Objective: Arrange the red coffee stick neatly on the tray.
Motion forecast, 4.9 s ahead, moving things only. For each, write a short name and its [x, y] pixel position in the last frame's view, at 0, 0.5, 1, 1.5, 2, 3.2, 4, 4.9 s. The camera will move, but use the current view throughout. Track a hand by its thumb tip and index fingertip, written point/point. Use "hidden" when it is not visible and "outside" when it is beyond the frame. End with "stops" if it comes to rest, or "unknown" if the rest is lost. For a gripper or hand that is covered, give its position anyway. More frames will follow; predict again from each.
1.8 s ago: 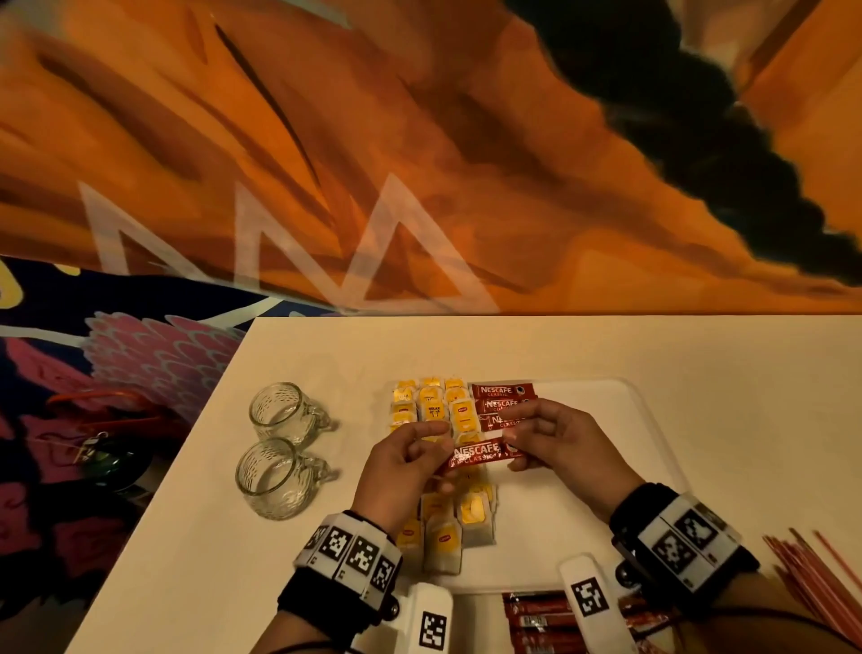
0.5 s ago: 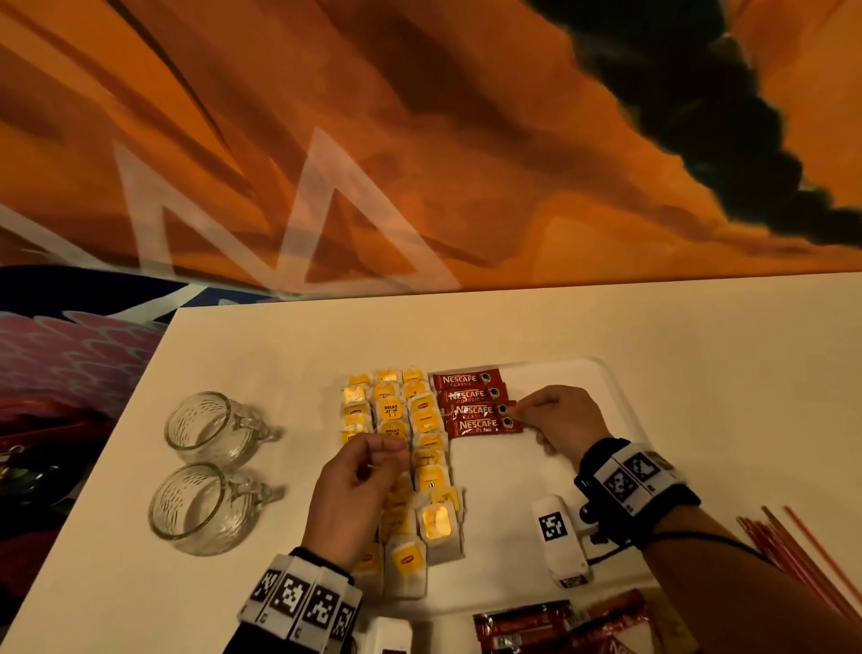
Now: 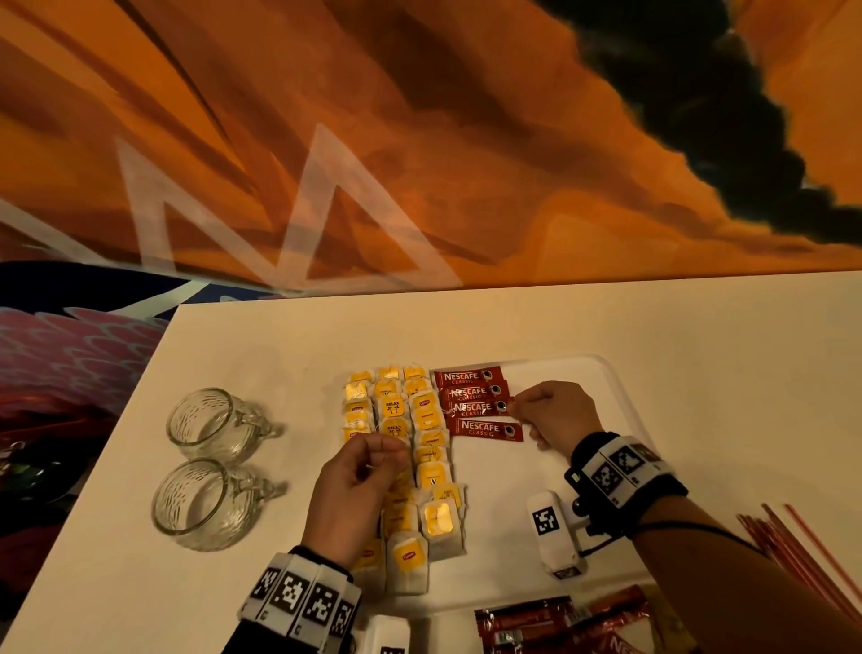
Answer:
red Nescafe coffee stick: hidden hidden outside outside outside [509, 546] [499, 467] [491, 443]
red Nescafe coffee stick: hidden hidden outside outside outside [481, 555] [470, 482] [378, 517]
red Nescafe coffee stick: hidden hidden outside outside outside [385, 641] [392, 512] [371, 547]
left hand: [400, 457]/[404, 449] [401, 456]/[404, 448] [471, 617]/[473, 597] outside outside [429, 551]/[427, 558] [438, 484]/[433, 487] [384, 483]/[394, 476]
right hand: [507, 405]/[517, 407] [495, 431]/[527, 416] [534, 624]/[543, 584] outside/[546, 652] outside [526, 569]/[532, 551] [507, 483]/[495, 470] [520, 434]/[534, 434]

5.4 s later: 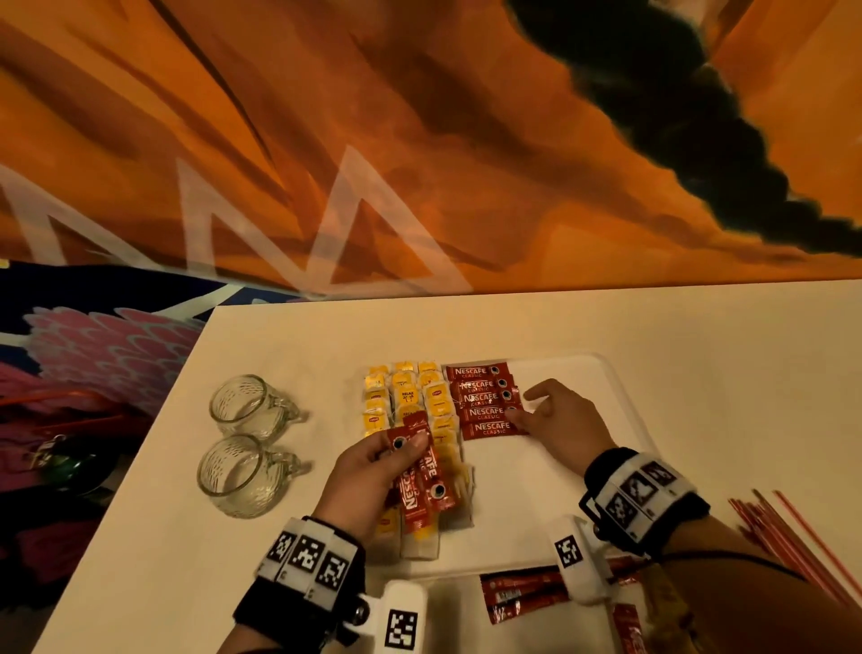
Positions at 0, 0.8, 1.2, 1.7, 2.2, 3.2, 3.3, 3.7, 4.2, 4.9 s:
red Nescafe coffee stick: [428, 461] [471, 440] [528, 442] [502, 446] [496, 441] stops
red Nescafe coffee stick: [408, 483] [399, 467] [384, 535] [408, 500] [452, 464] [488, 414] [488, 414] [479, 434] [531, 470] [506, 460]
left hand: [427, 443]/[428, 438] [443, 433]/[445, 444] [419, 442]/[431, 465] [402, 428]/[434, 431] [420, 421]/[444, 412] [468, 440]/[466, 447] [464, 440]/[462, 447] [452, 440]/[457, 440] [438, 478]/[420, 493] [443, 484]/[436, 493]
right hand: [505, 409]/[525, 402] [505, 441]/[506, 436] [564, 441]/[557, 447] [533, 441]/[537, 444] [494, 420]/[497, 434] [496, 412]/[499, 406] [508, 407]/[508, 406] [517, 425]/[511, 429] [564, 465]/[562, 475] [537, 448]/[552, 455]

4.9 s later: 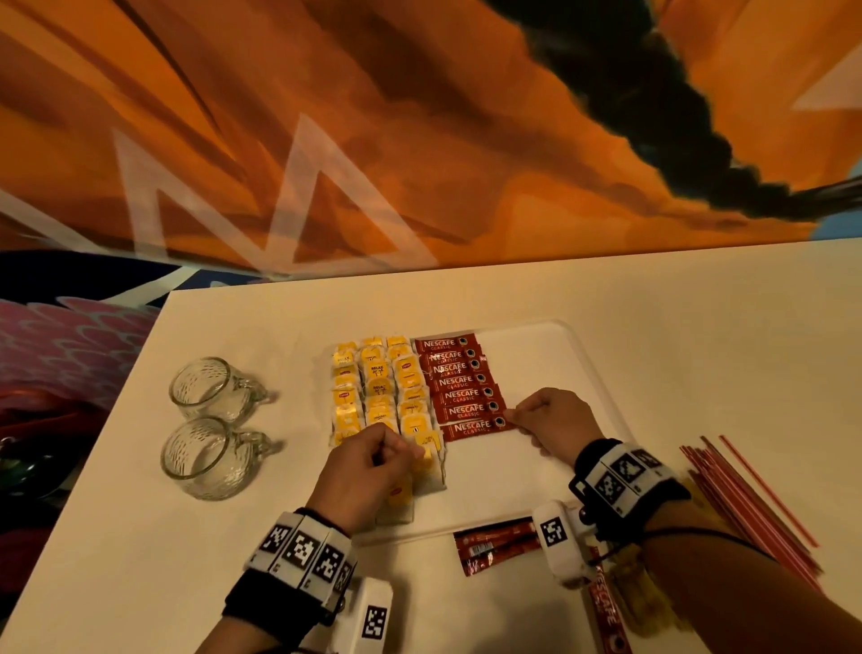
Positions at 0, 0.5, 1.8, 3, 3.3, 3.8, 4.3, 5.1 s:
red Nescafe coffee stick: [607, 614] [607, 614] [607, 614] [481, 518] [437, 464] [429, 434] [499, 451] [480, 458]
red Nescafe coffee stick: [502, 556] [554, 544] [564, 535] [442, 500] [394, 480] [372, 443] [375, 444] [427, 445]
red Nescafe coffee stick: [497, 543] [546, 533] [487, 515] [432, 498] [383, 479] [364, 443] [361, 436] [414, 513]
red Nescafe coffee stick: [494, 533] [546, 523] hidden [425, 508] [376, 480] [358, 444] [348, 431] [401, 528]
left hand: [415, 451]/[408, 460] [509, 535]/[516, 517] [500, 538]/[512, 535] [486, 508]/[476, 516] [442, 460]/[432, 484] [415, 429]/[410, 454] [385, 440]/[391, 422] [435, 427]/[413, 439]
right hand: [505, 412]/[520, 418] [572, 507]/[569, 498] [565, 541]/[566, 530] [488, 509]/[480, 462] [463, 488]/[465, 483] [469, 421]/[469, 413] [530, 436]/[530, 437] [459, 435]/[466, 437]

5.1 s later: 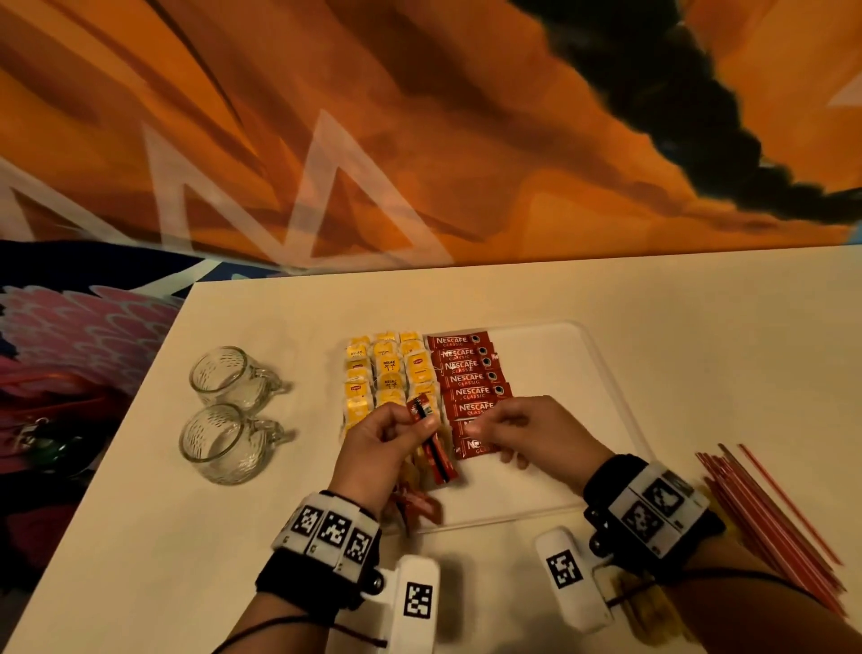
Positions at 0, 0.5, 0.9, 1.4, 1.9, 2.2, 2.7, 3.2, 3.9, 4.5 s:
red Nescafe coffee stick: [434, 438] [464, 420] [460, 415] [487, 430] [499, 464] [495, 462] hidden hidden hidden [495, 462]
red Nescafe coffee stick: [419, 504] [435, 516] [429, 518] [415, 534] [408, 528] [430, 497] [456, 489] [460, 465] [496, 470] [486, 488]
red Nescafe coffee stick: [405, 518] [405, 530] [400, 540] [385, 557] [384, 540] [412, 516] [424, 477] [435, 439] [446, 478] [438, 482]
left hand: [442, 420]/[420, 432] [441, 403]/[448, 395] [445, 406]/[444, 424] [431, 415]/[433, 417] [405, 414]/[404, 419] [398, 386]/[405, 391] [420, 367]/[415, 382] [458, 454]/[475, 451] [463, 470]/[472, 497] [457, 474]/[437, 507]
right hand: [466, 430]/[474, 433] [467, 419]/[470, 448] [478, 407]/[478, 422] [523, 421]/[513, 424] [526, 450]/[546, 449] [522, 437]/[542, 440] [447, 470]/[441, 499] [476, 469]/[477, 507] [525, 441]/[539, 445] [523, 493]/[523, 504]

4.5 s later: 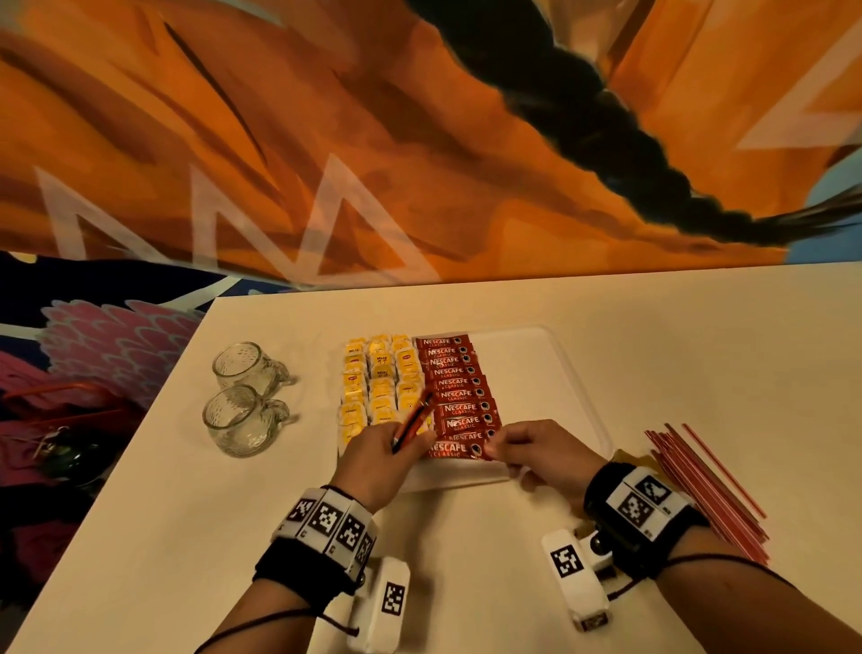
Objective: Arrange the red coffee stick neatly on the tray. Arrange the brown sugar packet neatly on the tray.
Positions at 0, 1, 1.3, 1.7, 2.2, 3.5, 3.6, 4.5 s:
red Nescafe coffee stick: [412, 422] [407, 446] [439, 445] [437, 433] [477, 472] stops
brown sugar packet: hidden hidden hidden hidden hidden [614, 495] [615, 495] [620, 471]
bunch of brown sugar packets: [541, 452] [541, 452] [541, 452] [541, 452] [541, 452] [803, 586] [810, 589] [790, 554]
left hand: [431, 429]/[414, 456] [390, 437]/[400, 451] [431, 450]/[425, 441] [412, 433]/[409, 438] [405, 449]/[409, 452] [620, 564]/[570, 509] [630, 576]/[574, 513] [574, 502]/[550, 500]
right hand: [486, 447]/[486, 455] [494, 435]/[533, 455] [463, 409]/[470, 438] [460, 424]/[459, 424] [502, 449]/[503, 460] [625, 511]/[617, 481] [621, 522]/[622, 476] [629, 472]/[622, 467]

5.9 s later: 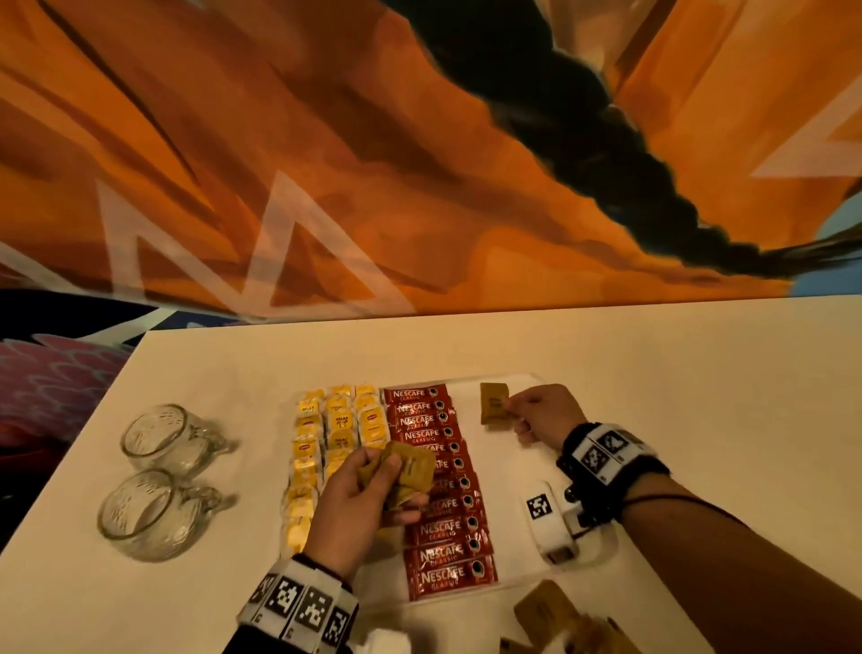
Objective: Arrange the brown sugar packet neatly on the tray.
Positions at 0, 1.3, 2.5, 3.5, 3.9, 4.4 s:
brown sugar packet: [494, 402] [467, 390] [467, 390] [467, 390] hidden hidden
brown sugar packet: [412, 467] [461, 448] [499, 392] [492, 383] hidden hidden
bunch of brown sugar packets: [396, 479] [391, 483] [415, 472] [421, 441] [425, 453] [425, 422]
left hand: [396, 456]/[402, 456] [403, 444]/[391, 466] [422, 455]/[429, 455] [435, 436]/[419, 416] [418, 407]/[429, 422] [431, 422]/[425, 398]
right hand: [502, 402]/[508, 415] [468, 444]/[472, 441] [512, 398]/[513, 401] [436, 419]/[437, 416] [453, 421]/[446, 406] [460, 410]/[458, 409]

